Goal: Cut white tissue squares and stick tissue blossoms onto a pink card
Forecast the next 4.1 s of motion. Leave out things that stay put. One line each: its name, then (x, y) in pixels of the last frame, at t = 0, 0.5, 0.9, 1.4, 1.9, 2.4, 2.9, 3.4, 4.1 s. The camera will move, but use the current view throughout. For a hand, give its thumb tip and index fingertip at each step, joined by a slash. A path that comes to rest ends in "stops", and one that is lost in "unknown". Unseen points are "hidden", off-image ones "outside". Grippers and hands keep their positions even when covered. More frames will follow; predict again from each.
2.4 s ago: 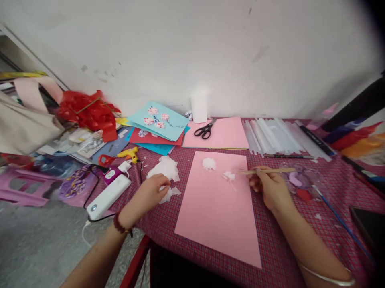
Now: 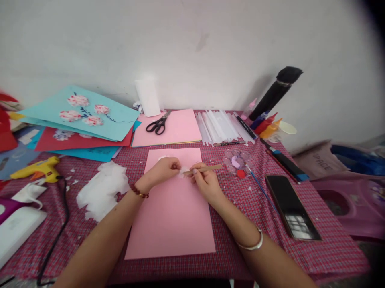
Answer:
thin wooden stick: (203, 169) (195, 173) (209, 166) stops
white tissue square: hidden hidden hidden hidden hidden (123, 179) (176, 169) (175, 173) (180, 177)
left hand: (178, 170)/(180, 172) (177, 166)/(180, 170) (177, 163)/(179, 166) (105, 181)/(105, 182) (118, 194)/(126, 184) (125, 174)/(125, 175) (177, 164)/(176, 166) (177, 173)/(175, 169) (180, 175)/(179, 174)
right hand: (194, 170)/(190, 172) (190, 174)/(184, 174) (201, 165)/(198, 166) (201, 166)/(201, 169) (202, 166)/(201, 169) (202, 165)/(201, 167) stops

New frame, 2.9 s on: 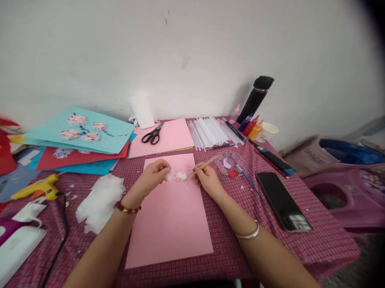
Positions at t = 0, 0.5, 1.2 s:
white tissue square: (170, 174) (170, 178) (175, 182)
left hand: (171, 170)/(170, 172) (172, 178)/(170, 175) (174, 180)/(173, 179)

